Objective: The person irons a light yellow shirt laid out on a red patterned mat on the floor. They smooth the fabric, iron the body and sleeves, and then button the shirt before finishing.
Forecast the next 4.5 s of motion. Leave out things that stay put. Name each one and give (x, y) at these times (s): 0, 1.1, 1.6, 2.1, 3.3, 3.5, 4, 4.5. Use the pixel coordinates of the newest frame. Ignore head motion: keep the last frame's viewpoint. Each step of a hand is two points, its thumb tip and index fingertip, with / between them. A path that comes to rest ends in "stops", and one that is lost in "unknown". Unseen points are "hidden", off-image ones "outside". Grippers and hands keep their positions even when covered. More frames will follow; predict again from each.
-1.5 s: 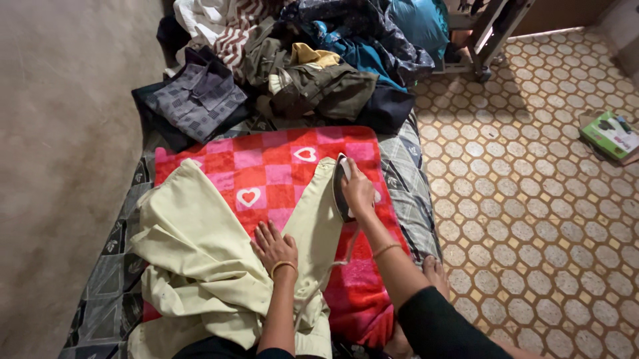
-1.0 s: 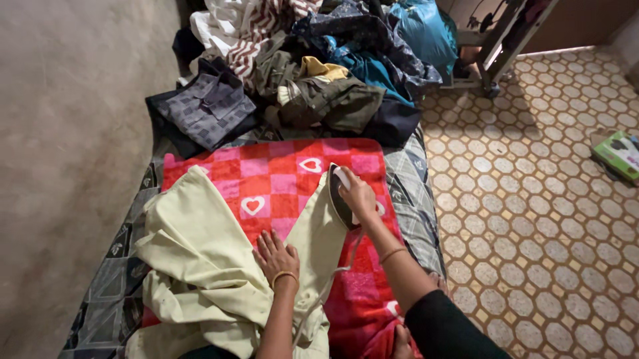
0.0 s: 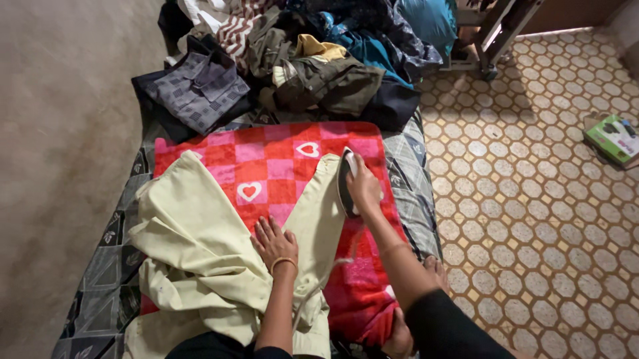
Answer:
black and white clothes iron: (348, 182) (348, 186) (358, 250) (398, 222) (399, 217) stops
left hand: (286, 231)/(268, 217) (286, 231)/(269, 215) (308, 239)/(295, 223) (349, 214)/(350, 196) (272, 190)/(251, 188) (310, 224)/(280, 213) (352, 252)/(349, 220) (340, 245)/(339, 224)
right hand: (350, 173)/(357, 153) (350, 178)/(358, 158) (361, 236)/(362, 211) (398, 207)/(415, 190) stops

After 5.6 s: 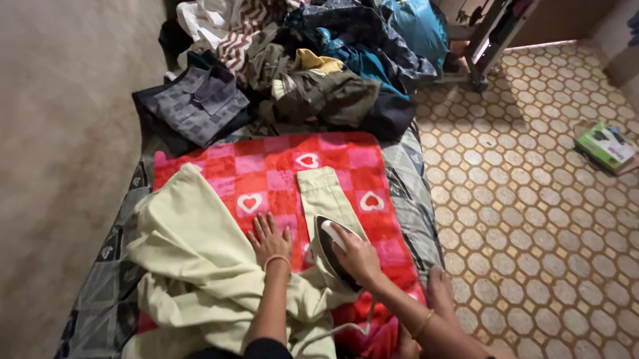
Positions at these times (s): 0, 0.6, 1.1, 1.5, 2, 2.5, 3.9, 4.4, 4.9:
black and white clothes iron: (336, 249) (322, 214) (327, 204) (330, 189) (338, 196) (351, 242) (38, 350) (44, 339) (61, 334)
light yellow button-up shirt: (222, 274) (222, 274) (222, 274) (222, 274) (222, 274) (222, 274) (222, 274) (238, 282) (270, 278)
left hand: (288, 228)/(268, 213) (289, 229)/(269, 214) (287, 229)/(267, 215) (288, 229)/(268, 214) (289, 229)/(269, 214) (295, 232)/(276, 217) (88, 321)/(48, 329) (85, 325)/(39, 348) (221, 246)/(187, 258)
right hand: (334, 245)/(333, 221) (322, 209)/(326, 190) (327, 194)/(331, 176) (330, 178)/(335, 161) (337, 188)/(343, 169) (348, 225)/(351, 205) (345, 263)/(348, 253) (318, 287)/(331, 286) (429, 222)/(423, 228)

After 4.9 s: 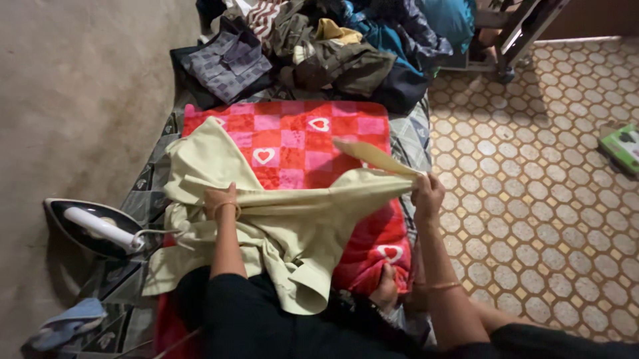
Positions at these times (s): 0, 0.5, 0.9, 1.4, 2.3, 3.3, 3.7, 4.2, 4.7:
light yellow button-up shirt: (275, 217) (291, 190) (277, 169) (281, 175) (278, 164) (345, 119) (319, 102) (322, 81) (341, 151)
left hand: (234, 185)/(205, 191) (277, 95)/(253, 86) (348, 107)/(344, 94) (301, 257)/(301, 227) (344, 205)/(348, 205) (379, 19)/outside outside outside outside
right hand: (422, 176)/(417, 181) (450, 150)/(442, 156) (444, 156)/(443, 153) (334, 239)/(337, 234) (360, 233)/(368, 229) (333, 177)/(340, 165) (438, 73)/(433, 57) unknown

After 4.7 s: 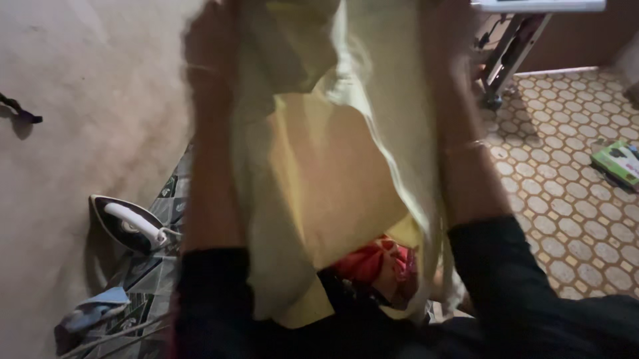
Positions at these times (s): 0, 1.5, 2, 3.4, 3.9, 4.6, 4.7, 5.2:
light yellow button-up shirt: (334, 165) (323, 226) (322, 233) (325, 228) (327, 230) (326, 230) (322, 228) (319, 215)
left hand: (228, 13)/(211, 19) (257, 171)/(261, 174) (273, 179)/(268, 172) (308, 232)/(297, 229) (321, 234)/(315, 230) (309, 194)/(308, 197) (303, 178)/(305, 175) (305, 163)/(300, 166)
right hand: (394, 4)/outside (359, 159)/(357, 159) (354, 167)/(352, 160) (348, 213)/(352, 213) (351, 222)/(354, 224) (341, 198)/(342, 199) (330, 186)/(330, 183) (339, 157)/(338, 152)

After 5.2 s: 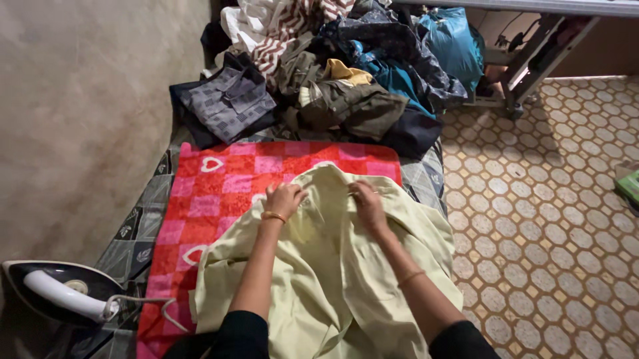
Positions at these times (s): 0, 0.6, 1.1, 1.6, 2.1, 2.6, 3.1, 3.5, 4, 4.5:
light yellow button-up shirt: (324, 264) (329, 279) stops
left hand: (306, 194)/(300, 196) (324, 202)/(318, 207) (324, 204)/(317, 209) (321, 215)/(317, 210) (323, 213)/(317, 211) (322, 214)/(320, 210) (318, 215)/(316, 214) (317, 219)/(313, 215) (321, 215)/(315, 202) (323, 219)/(317, 191)
right hand: (351, 195)/(350, 189) (329, 217)/(331, 210) (328, 218)/(331, 211) (329, 221)/(329, 216) (328, 219)/(330, 209) (323, 215)/(328, 210) (324, 217)/(330, 211) (327, 221)/(326, 214) (325, 217)/(328, 211) (328, 214)/(332, 208)

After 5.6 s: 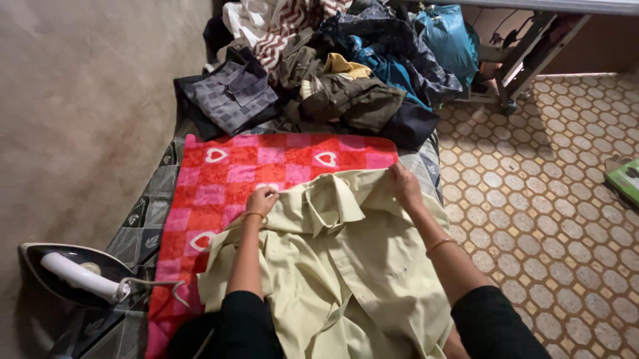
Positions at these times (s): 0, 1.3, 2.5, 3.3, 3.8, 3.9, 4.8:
light yellow button-up shirt: (334, 269) (323, 186) (330, 249) (324, 251) (330, 251) (329, 248) (327, 253)
left hand: (281, 194)/(277, 191) (35, 80)/(46, 67) (342, 313)/(337, 291) (319, 251)/(322, 248) (328, 269)/(321, 266) (327, 275)/(319, 270) (335, 279)/(332, 274)
right hand: (391, 171)/(392, 170) (458, 89)/(458, 89) (353, 281)/(349, 273) (330, 248)/(337, 245) (349, 255)/(352, 253) (345, 258)/(348, 257) (345, 279)/(351, 279)

